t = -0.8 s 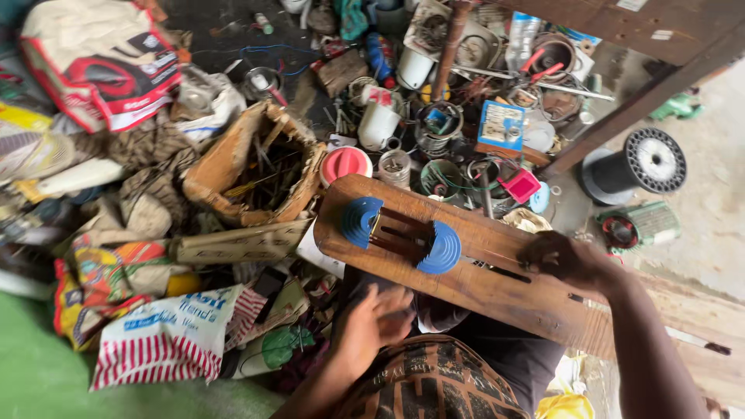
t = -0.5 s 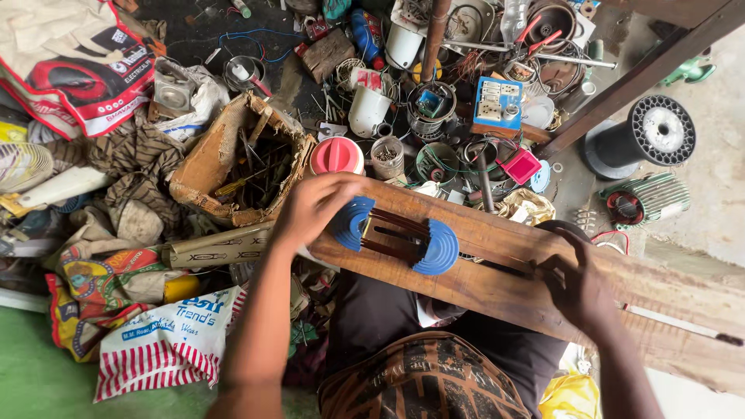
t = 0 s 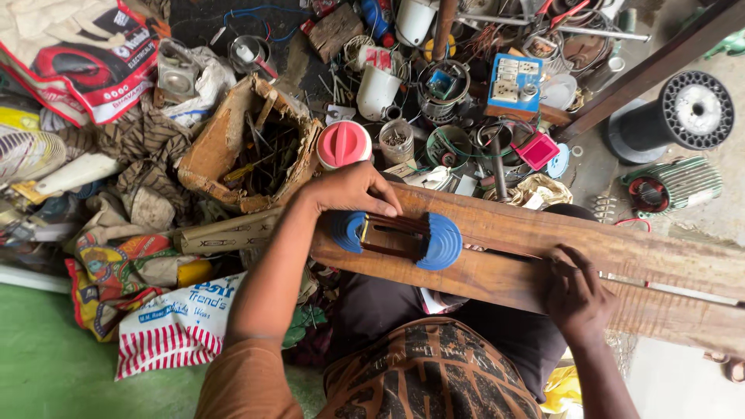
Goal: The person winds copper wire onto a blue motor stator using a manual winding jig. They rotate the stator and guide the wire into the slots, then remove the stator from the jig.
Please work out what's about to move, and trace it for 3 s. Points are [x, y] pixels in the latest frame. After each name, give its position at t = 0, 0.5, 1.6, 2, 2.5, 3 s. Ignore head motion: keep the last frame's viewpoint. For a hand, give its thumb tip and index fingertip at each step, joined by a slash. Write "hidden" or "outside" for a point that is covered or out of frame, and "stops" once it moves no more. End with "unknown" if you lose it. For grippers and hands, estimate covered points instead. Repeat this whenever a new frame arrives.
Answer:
wooden winding jig with blue coil formers: [518, 261] [538, 277] [555, 243] [549, 257] [529, 260] [545, 278]
left hand: [391, 218]/[399, 211] [406, 264]/[415, 254] [413, 225]/[422, 217] [418, 226]/[426, 219] [320, 164]/[329, 152] [260, 205]/[256, 200]
right hand: [561, 264]/[556, 263] [596, 274]/[589, 274] [597, 238]/[607, 228] [447, 223]/[442, 215] [478, 230]/[468, 224] [515, 242]/[509, 235]

